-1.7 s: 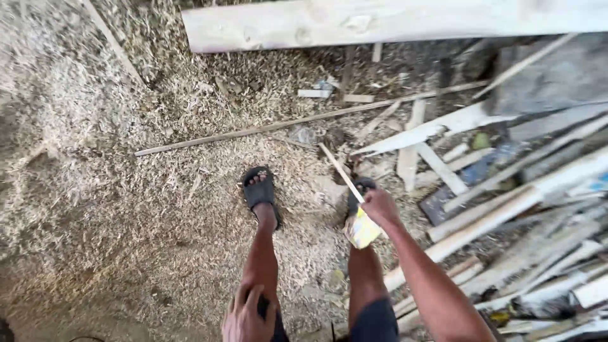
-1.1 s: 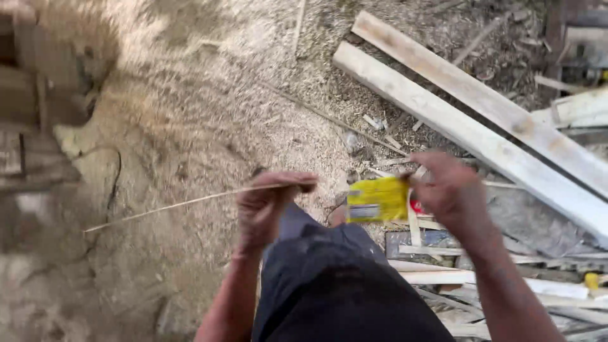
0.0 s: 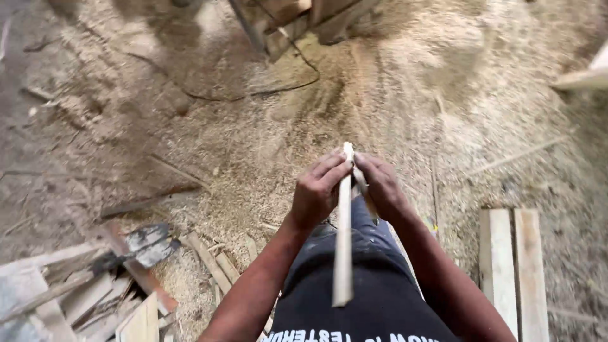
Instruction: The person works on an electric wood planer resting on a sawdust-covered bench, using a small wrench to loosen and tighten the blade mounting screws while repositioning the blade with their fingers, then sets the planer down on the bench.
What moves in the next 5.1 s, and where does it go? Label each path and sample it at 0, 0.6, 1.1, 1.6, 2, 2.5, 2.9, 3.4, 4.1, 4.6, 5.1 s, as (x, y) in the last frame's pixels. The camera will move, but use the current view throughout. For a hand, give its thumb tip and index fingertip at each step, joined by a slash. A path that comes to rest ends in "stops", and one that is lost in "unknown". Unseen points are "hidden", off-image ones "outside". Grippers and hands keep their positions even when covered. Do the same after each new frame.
thin wooden strip: (344, 223) (288, 12) outside outside outside outside outside outside outside outside outside
small metal socket wrench: (369, 204) (322, 36) (312, 6) outside outside outside outside outside outside outside outside
left hand: (352, 179)/(349, 163) (231, 37)/(237, 34) outside outside outside outside outside outside outside outside outside
right hand: (359, 157)/(346, 164) (262, 57)/(245, 37) (259, 10)/(259, 4) outside outside outside outside outside outside outside outside

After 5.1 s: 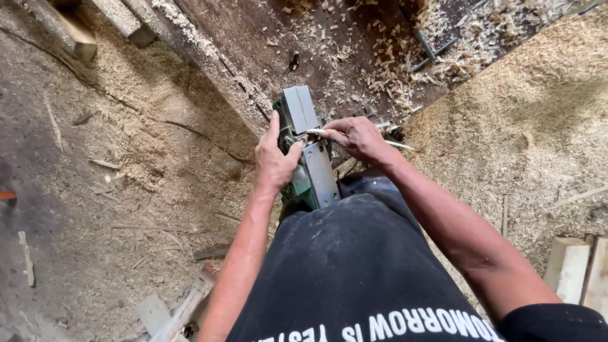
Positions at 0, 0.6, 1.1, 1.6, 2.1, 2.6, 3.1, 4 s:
thin wooden strip: (361, 137) (340, 131) stops
small metal socket wrench: (382, 125) (391, 103) (311, 102) (325, 94) (337, 104) (331, 95) (332, 97) (320, 109)
left hand: (299, 143)/(270, 110) (279, 127)/(271, 106) (307, 148)/(278, 103) (309, 149)/(292, 99) (309, 151)/(290, 101) (312, 153)/(290, 100) (323, 150)/(285, 99) (323, 137)/(278, 99)
right hand: (323, 133)/(323, 132) (382, 30)/(378, 47) (303, 46)/(302, 61) (322, 38)/(315, 56) (349, 49)/(338, 61) (357, 44)/(340, 61) (359, 41)/(342, 60) (308, 97)/(313, 84)

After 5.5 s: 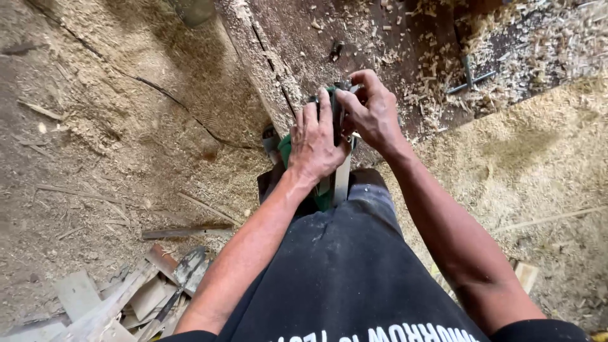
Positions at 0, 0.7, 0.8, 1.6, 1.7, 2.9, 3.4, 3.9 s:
green electric planer: (329, 150) (332, 137) (331, 138) (325, 141) (325, 139) stops
small metal socket wrench: (350, 106) (370, 96) (366, 95) (337, 115) (339, 113) (337, 105) stops
left hand: (347, 136)/(319, 89) (324, 139)/(306, 97) (324, 135)/(305, 95) (320, 136)/(301, 93) (320, 136)/(301, 93) (323, 129)/(302, 85) (326, 131)/(312, 87) (328, 132)/(306, 88)
right hand: (342, 92)/(349, 82) (380, 73)/(373, 77) (373, 80)/(368, 86) (345, 96)/(352, 81) (343, 93)/(352, 78) (346, 81)/(351, 68) (345, 84)/(348, 70) (368, 59)/(357, 76)

